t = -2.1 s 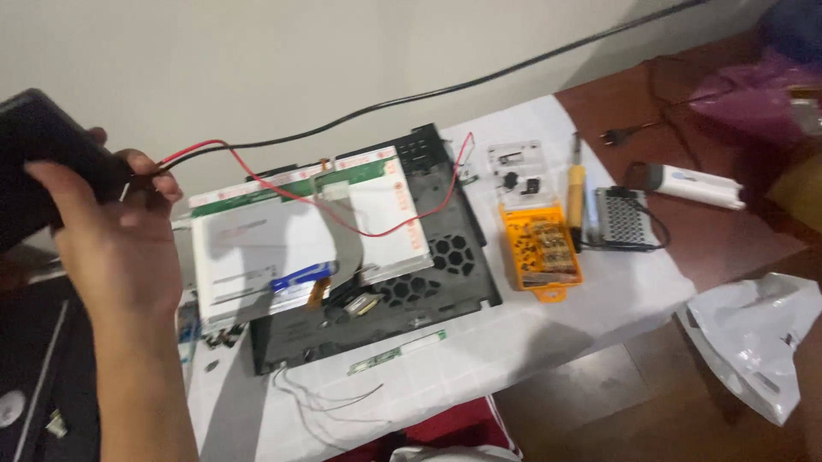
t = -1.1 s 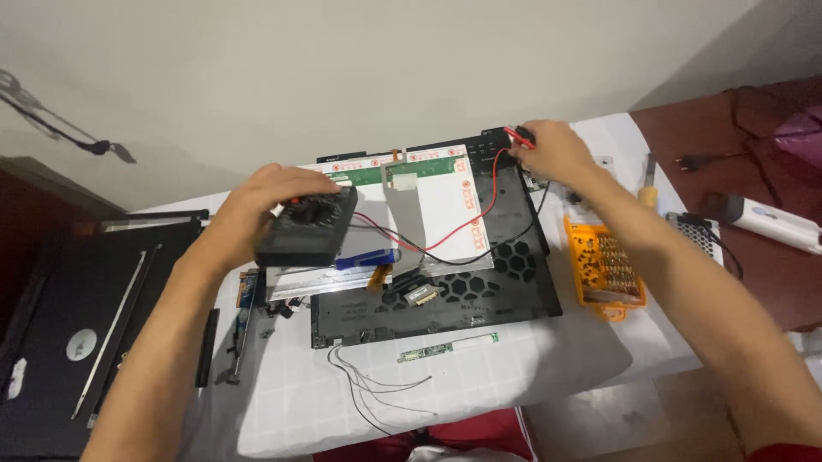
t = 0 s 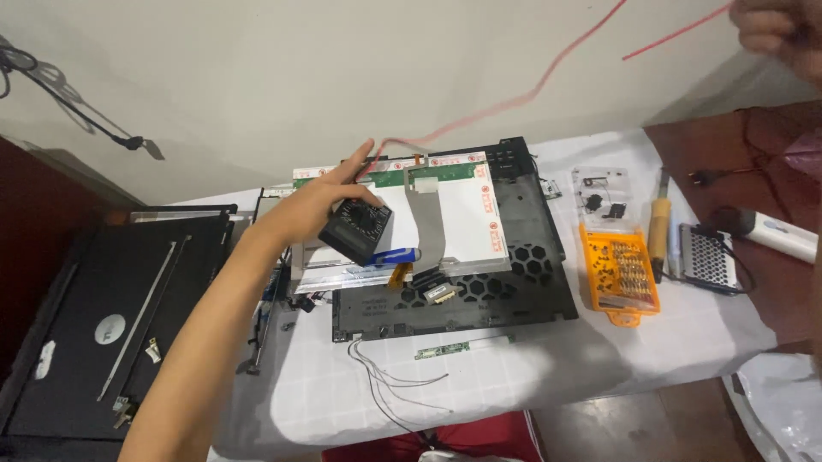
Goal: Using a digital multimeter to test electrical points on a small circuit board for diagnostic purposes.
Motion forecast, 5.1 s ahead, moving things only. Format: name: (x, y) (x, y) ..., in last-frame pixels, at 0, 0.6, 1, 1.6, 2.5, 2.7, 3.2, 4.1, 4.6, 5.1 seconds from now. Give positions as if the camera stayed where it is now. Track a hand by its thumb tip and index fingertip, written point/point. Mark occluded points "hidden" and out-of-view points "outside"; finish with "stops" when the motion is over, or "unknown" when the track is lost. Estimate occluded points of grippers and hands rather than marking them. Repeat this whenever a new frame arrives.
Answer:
black digital multimeter: (357, 228) (330, 230) stops
red test probe with lead: (504, 137) (474, 116) (450, 148) (425, 194) (428, 224) (430, 228) (427, 230) (430, 231) (430, 230) (435, 225)
black test probe with lead: (515, 162) (503, 209) (438, 152) (440, 190) (439, 215) (437, 215) (437, 218) (438, 219) (442, 220) (447, 214)
left hand: (342, 218)/(380, 207) (354, 190)/(362, 179) (396, 225)/(380, 205) (383, 194)/(389, 184) (396, 202)/(392, 197) (393, 198)/(391, 192) (394, 202)/(394, 193) (413, 213)/(410, 215) (404, 211)/(402, 213) (370, 197)/(382, 202)

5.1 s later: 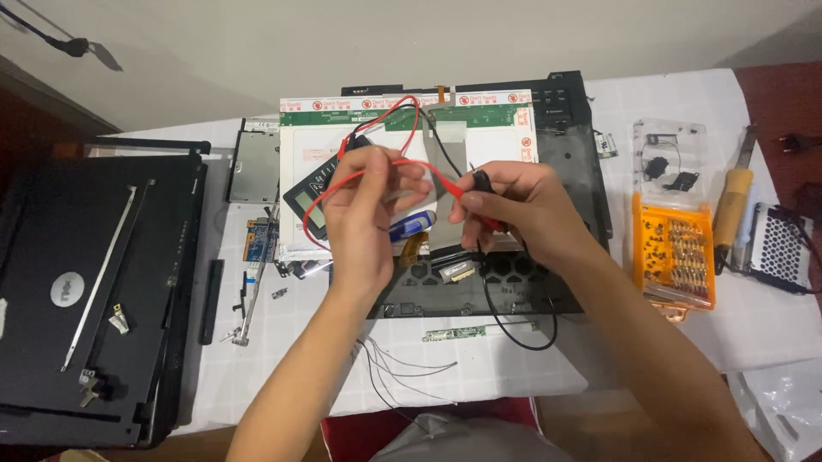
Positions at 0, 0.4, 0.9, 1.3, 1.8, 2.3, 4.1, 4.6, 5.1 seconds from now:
red test probe with lead: (466, 200) (467, 198) (466, 210) (486, 232) (450, 253) (406, 338) (412, 332) (414, 330) (415, 338)
black test probe with lead: (483, 184) (483, 183) (484, 194) (482, 195) (491, 173) (576, 268) hidden hidden (506, 304)
left hand: (381, 157)/(397, 162) (419, 172)/(425, 173) (447, 192)/(455, 195) (460, 207)/(477, 200) (426, 227)/(433, 217) (392, 318)/(400, 316) (408, 348)/(413, 335) (407, 351)/(416, 335) (412, 367)/(412, 351)
right hand: (464, 196)/(461, 201) (465, 197)/(462, 203) (466, 210)/(461, 215) (463, 213)/(468, 211) (473, 200)/(481, 177) (583, 269)/(551, 263) unknown

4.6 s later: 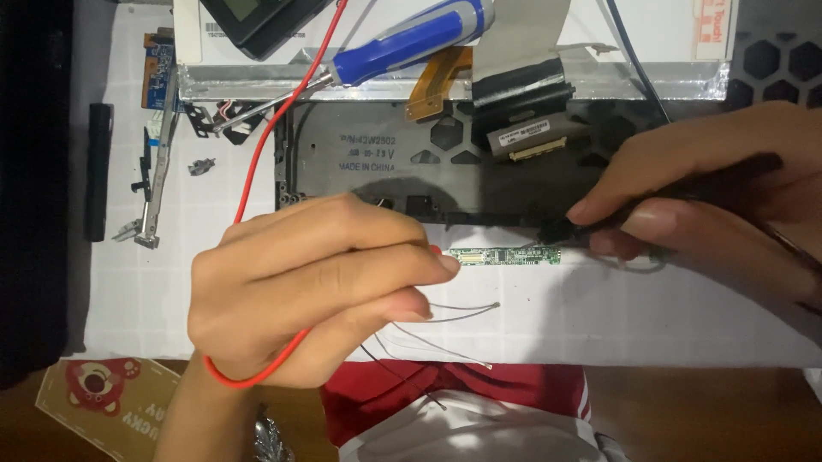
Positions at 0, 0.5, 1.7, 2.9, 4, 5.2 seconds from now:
black digital multimeter: (263, 18) (263, 18) (263, 18) outside (382, 149) (384, 140)
red test probe with lead: (434, 252) (436, 269) (389, 259) (210, 232) (291, 378) (320, 307)
black test probe with lead: hidden (644, 211) (598, 222) outside (314, 3) (497, 296)
small narrow green circuit board: (550, 257) (550, 257) (550, 257) (550, 257) (550, 257) (450, 267)
left hand: (413, 303)/(439, 264) (423, 344)/(427, 297) (298, 219)/(328, 264) outside/(87, 222) (143, 294)/(210, 342) (200, 308)/(274, 328)

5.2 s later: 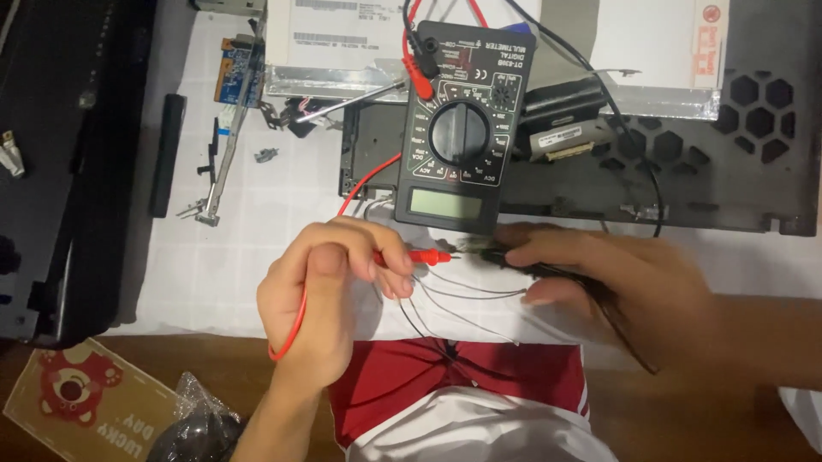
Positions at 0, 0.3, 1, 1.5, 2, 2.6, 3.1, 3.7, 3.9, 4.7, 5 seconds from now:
red test probe with lead: (416, 257) (417, 262) (421, 268) (410, 276) (413, 255) (414, 255) (413, 255) (415, 256) (419, 261) (429, 258) (426, 257)
black test probe with lead: (546, 266) (559, 257) (579, 256) (576, 260) (575, 262) (572, 264) (570, 264) (570, 264) (583, 262) stops
left hand: (327, 247)/(370, 276) (335, 244)/(372, 277) (347, 235)/(382, 275) (339, 234)/(368, 275) (334, 237)/(370, 274) (344, 245)/(377, 278) (342, 244)/(377, 278) (347, 246)/(378, 279) (346, 255)/(379, 293) (364, 255)/(393, 291) (360, 252)/(390, 287)
right hand: (534, 301)/(520, 255) (589, 270)/(526, 243) (545, 284)/(534, 259) (544, 286)/(533, 252) (543, 290)/(534, 262) (542, 294)/(529, 262) (540, 296)/(525, 263) (541, 293)/(523, 260) (549, 295)/(543, 258) (549, 287)/(539, 257) (550, 288)/(538, 258)

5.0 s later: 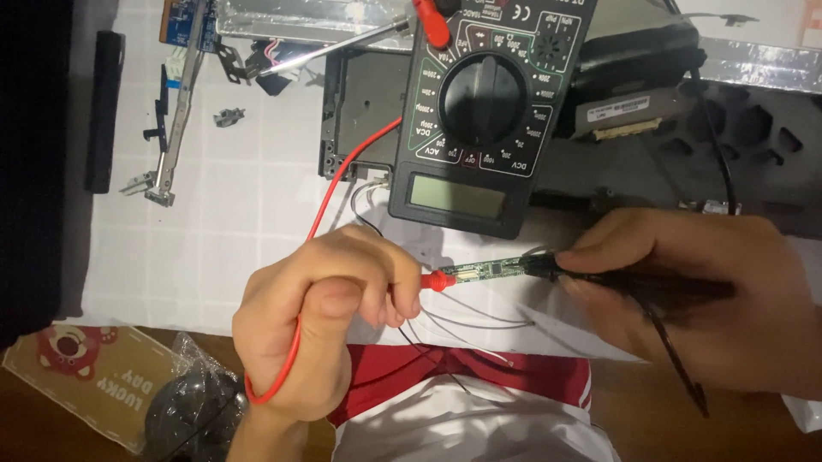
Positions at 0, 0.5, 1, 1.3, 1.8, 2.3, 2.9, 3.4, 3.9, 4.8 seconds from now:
red test probe with lead: (430, 281) (404, 277) (415, 272) (427, 270) (433, 268) (428, 267) (425, 265) (423, 265) (424, 267) (435, 267)
left hand: (337, 282)/(381, 314) (297, 266)/(351, 301) (311, 261)/(363, 296) (329, 252)/(376, 292) (342, 251)/(385, 294) (334, 248)/(378, 292) (330, 241)/(372, 285) (329, 244)/(372, 289) (329, 246)/(371, 290) (339, 250)/(382, 294)

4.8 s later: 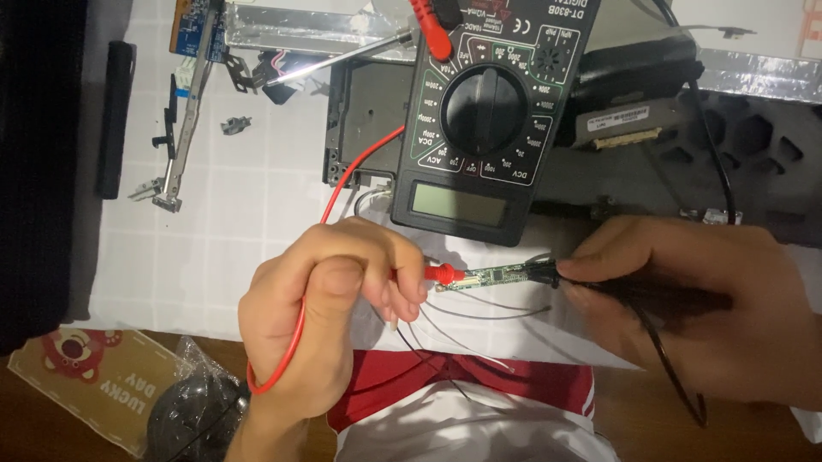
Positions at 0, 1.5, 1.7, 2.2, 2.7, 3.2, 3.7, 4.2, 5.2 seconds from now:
black digital multimeter: (484, 110) (484, 110) (484, 110) (484, 110) (467, 204) (465, 201) (467, 187) (479, 186) (488, 186)
red test probe with lead: (435, 273) (463, 281) (462, 278) (442, 302) hidden hidden hidden hidden hidden
black test probe with lead: (625, 286) (626, 286) (625, 286) (640, 289) (571, 194) (479, 137) (513, 114) (480, 118) (564, 129)
left hand: (341, 257)/(384, 299) (383, 273)/(410, 316) (382, 274)/(411, 316) (321, 303)/(384, 329) (375, 222)/(434, 226) (401, 205)/(396, 148) (399, 199)/(401, 151) (410, 205)/(404, 148) (421, 206)/(406, 156)
right hand: (576, 302)/(567, 276) (575, 305)/(571, 280) (577, 303)/(572, 279) (592, 312)/(583, 282) (490, 304)/(542, 267) (479, 230)/(476, 236) (457, 202)/(482, 214) (499, 216)/(493, 228) (491, 196)/(507, 216)

